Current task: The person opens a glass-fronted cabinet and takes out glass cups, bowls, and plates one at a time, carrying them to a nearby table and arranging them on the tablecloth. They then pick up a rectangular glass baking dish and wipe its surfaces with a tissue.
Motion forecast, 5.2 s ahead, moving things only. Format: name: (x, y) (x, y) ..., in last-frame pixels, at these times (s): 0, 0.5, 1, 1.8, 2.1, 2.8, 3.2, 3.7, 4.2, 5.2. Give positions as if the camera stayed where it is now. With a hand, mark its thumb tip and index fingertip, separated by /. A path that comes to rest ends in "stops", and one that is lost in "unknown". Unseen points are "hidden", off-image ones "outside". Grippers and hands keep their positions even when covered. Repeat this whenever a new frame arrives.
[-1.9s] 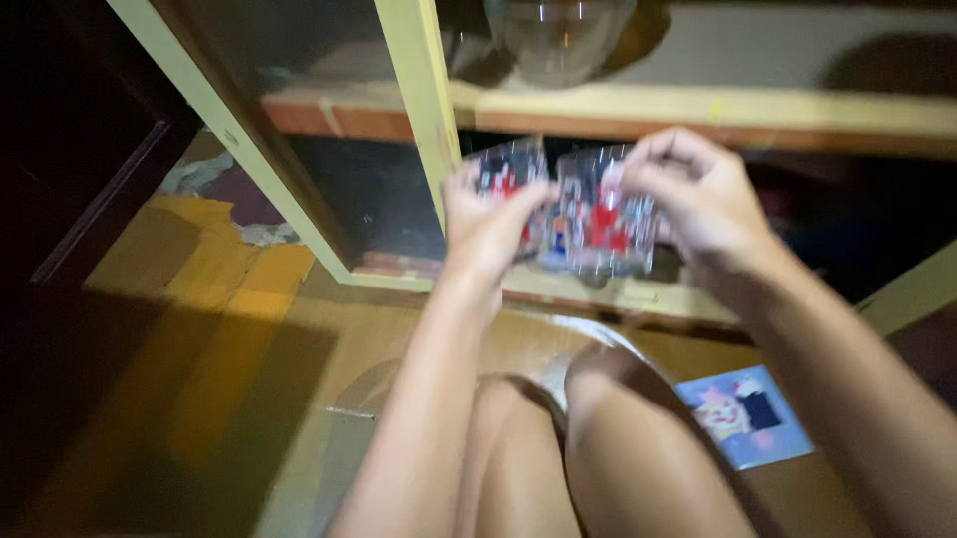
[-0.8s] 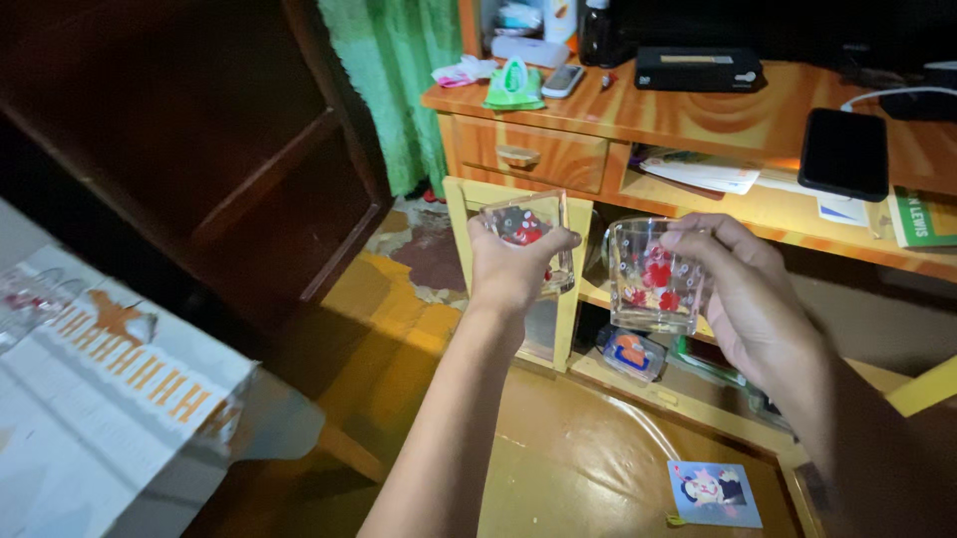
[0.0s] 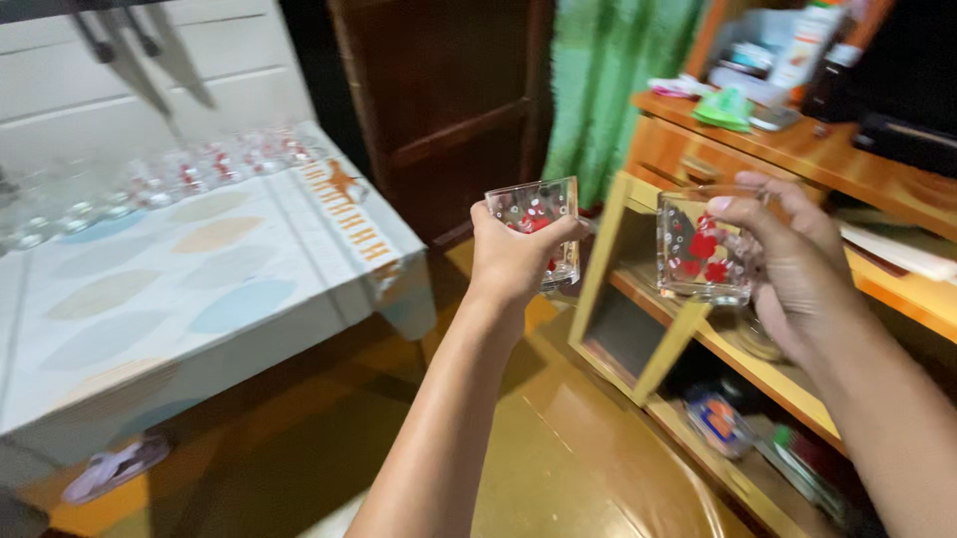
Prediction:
clear glass cup with red flowers: (535, 232) (310, 186) (250, 182) (294, 205) (297, 207) (285, 191) hidden hidden hidden hidden
clear glass cup with red flowers: (706, 247) (402, 191) (324, 173) (332, 193) (326, 191) (312, 175) hidden hidden hidden hidden
left hand: (584, 226)/(523, 205) (339, 165)/(306, 152) (264, 164)/(246, 159) (307, 209)/(276, 194) (312, 211)/(272, 196) (282, 162)/(274, 177) (256, 118)/(270, 125) (390, 170)/(406, 182) (667, 298)/(674, 304) (798, 331)/(798, 345)
right hand: (721, 208)/(736, 176) (417, 164)/(446, 135) (330, 153)/(358, 131) (327, 198)/(345, 172) (323, 198)/(338, 171) (322, 148)/(332, 144) (319, 107)/(320, 112) (423, 180)/(421, 182) (716, 339)/(708, 333) (875, 382)/(857, 381)

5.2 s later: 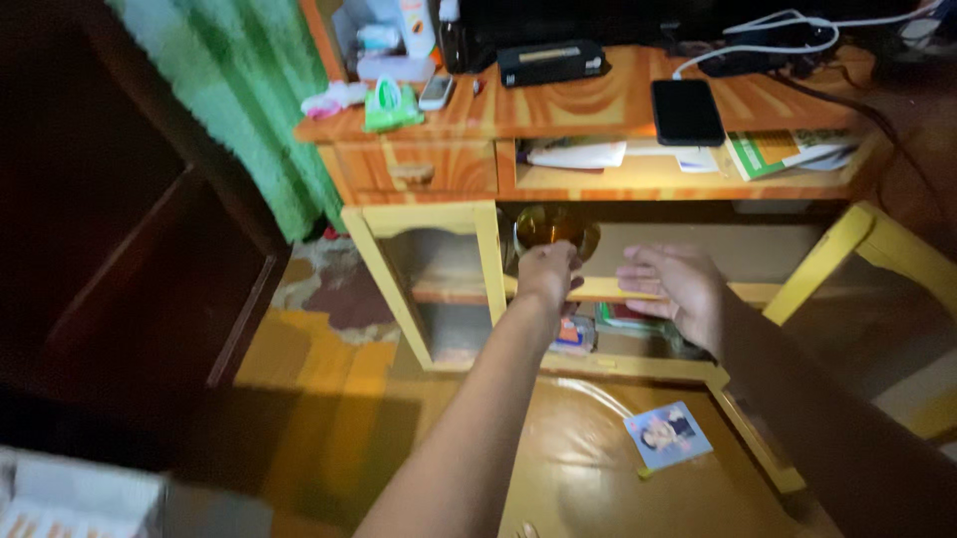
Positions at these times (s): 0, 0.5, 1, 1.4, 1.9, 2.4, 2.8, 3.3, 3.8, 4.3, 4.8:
amber glass bowl: (555, 229) (555, 229) (555, 229) (555, 229) (549, 225) (555, 223) (577, 264) (508, 272) (313, 347) outside outside
left hand: (570, 249)/(577, 259) (539, 253)/(547, 262) (533, 260)/(538, 268) (539, 257)/(542, 264) (537, 258)/(539, 264) (545, 258)/(547, 267) (549, 280)/(550, 296) (486, 311)/(479, 298) (307, 393)/(299, 361) outside outside
right hand: (637, 254)/(626, 258) (605, 252)/(605, 260) (586, 258)/(586, 267) (564, 245)/(568, 261) (565, 237)/(566, 240) (593, 250)/(588, 253) (617, 303)/(618, 313) (557, 287)/(556, 301) (375, 306)/(367, 312) (144, 445)/(136, 439) outside

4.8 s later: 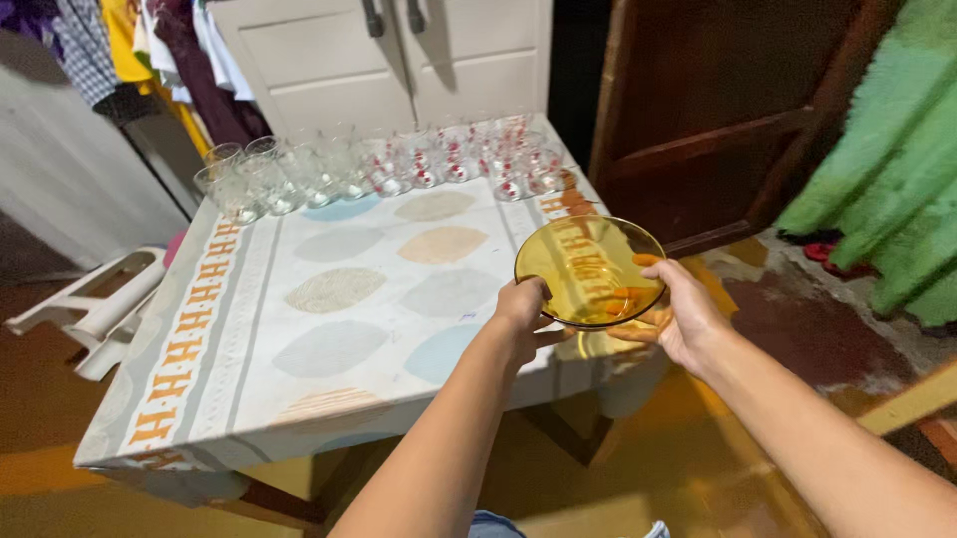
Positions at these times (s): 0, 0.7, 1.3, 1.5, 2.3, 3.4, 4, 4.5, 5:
amber glass bowl: (591, 272) (393, 217) (295, 236) (289, 239) stops
left hand: (546, 295)/(556, 286) (373, 240)/(387, 235) (268, 262)/(278, 249) (265, 263)/(274, 252) (285, 190)/(280, 186) (884, 447)/(907, 474) outside outside outside
right hand: (649, 272)/(636, 261) (436, 218)/(436, 210) (338, 237)/(342, 229) (335, 244)/(343, 228) (347, 186)/(357, 177) outside outside outside outside

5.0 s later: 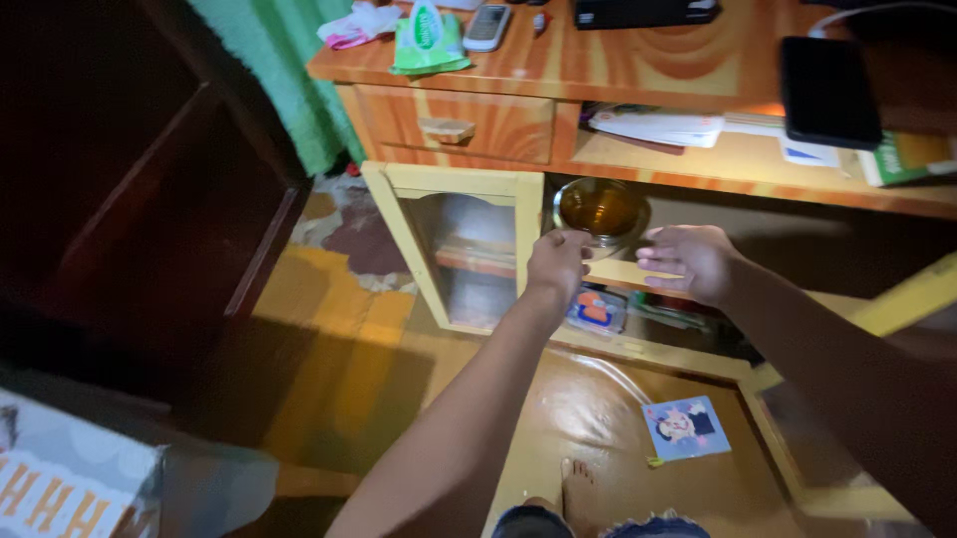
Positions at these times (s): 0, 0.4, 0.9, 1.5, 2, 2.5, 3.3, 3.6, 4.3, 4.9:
amber glass bowl: (601, 208) (601, 208) (601, 208) (598, 208) (616, 216) (614, 249) (427, 299) (301, 379) outside outside
left hand: (584, 235)/(589, 242) (569, 227)/(571, 236) (565, 258)/(567, 266) (559, 275)/(560, 280) (568, 266)/(571, 275) (574, 251)/(562, 263) (386, 352)/(386, 316) (230, 461)/(241, 404) outside outside
right hand: (661, 236)/(653, 239) (642, 228)/(636, 236) (614, 221)/(610, 237) (608, 219)/(605, 234) (641, 240)/(637, 248) (646, 283)/(651, 299) (467, 283)/(469, 290) (331, 352)/(329, 361) outside/(7, 471) outside

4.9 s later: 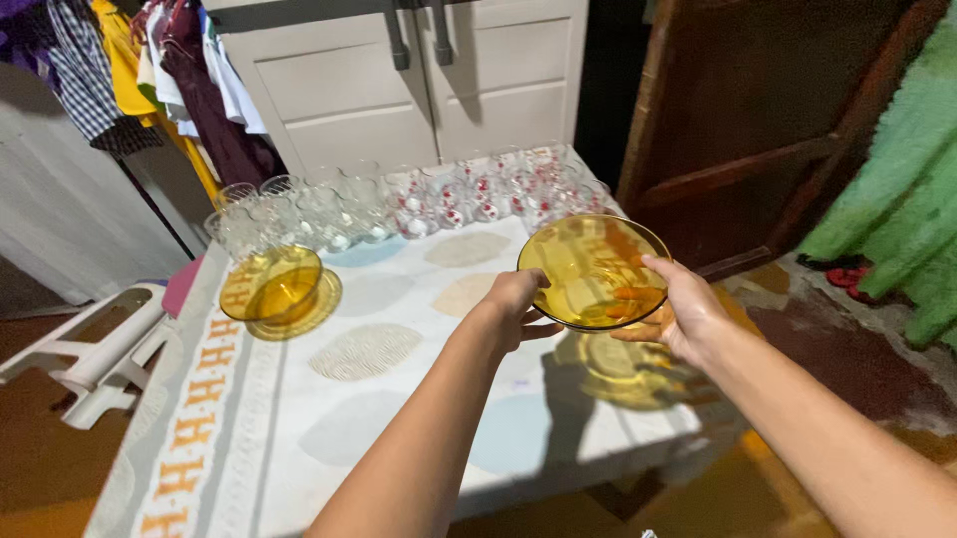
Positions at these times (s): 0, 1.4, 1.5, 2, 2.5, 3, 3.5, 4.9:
amber glass bowl: (594, 272) (308, 277) (309, 279) (308, 282) (312, 288) (314, 291) (313, 290) hidden
left hand: (545, 283)/(554, 284) (263, 282)/(277, 269) (263, 283)/(276, 269) (266, 285)/(278, 273) (270, 290)/(282, 276) (263, 295)/(277, 273) (275, 288)/(276, 272) outside
right hand: (649, 256)/(633, 262) (337, 281)/(346, 259) (338, 284)/(347, 263) (338, 287)/(348, 271) (344, 289)/(350, 283) (350, 300)/(363, 282) (332, 286)/(357, 280) outside

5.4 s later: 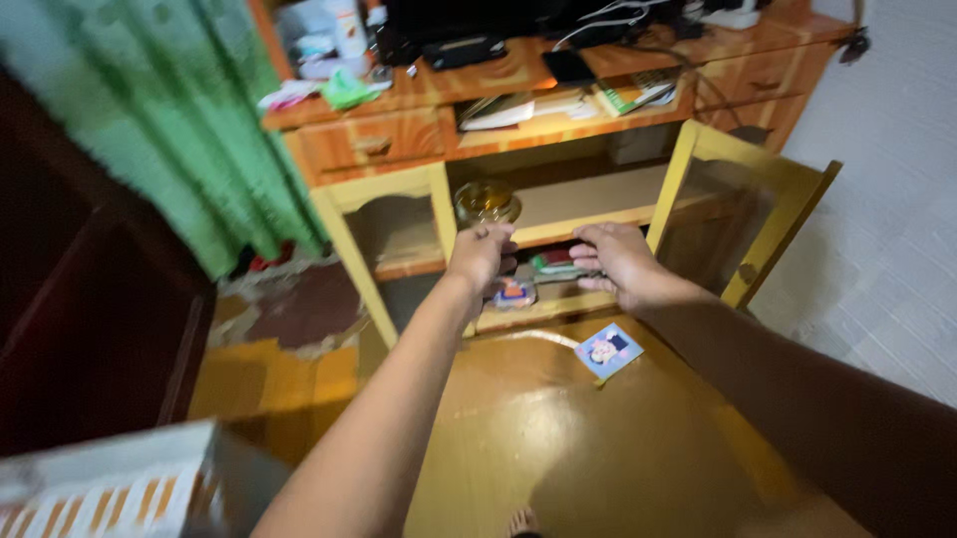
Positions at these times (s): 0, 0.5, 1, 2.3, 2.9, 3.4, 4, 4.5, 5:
amber glass bowl: (486, 203) (486, 203) (486, 203) (486, 203) (482, 205) (484, 198) (512, 210) (485, 205) (401, 222)
left hand: (507, 231)/(513, 231) (521, 193)/(529, 195) (523, 171)/(524, 177) (479, 229)/(483, 234) (474, 245)/(478, 249) (478, 246)/(480, 250) (483, 217)/(486, 232) (459, 211)/(450, 208) (374, 244)/(361, 227)
right hand: (581, 231)/(576, 237) (584, 201)/(583, 209) (564, 176)/(557, 184) (513, 208)/(509, 212) (490, 214)/(493, 226) (496, 207)/(497, 210) (537, 226)/(541, 227) (522, 206)/(530, 211) (429, 196)/(420, 204)

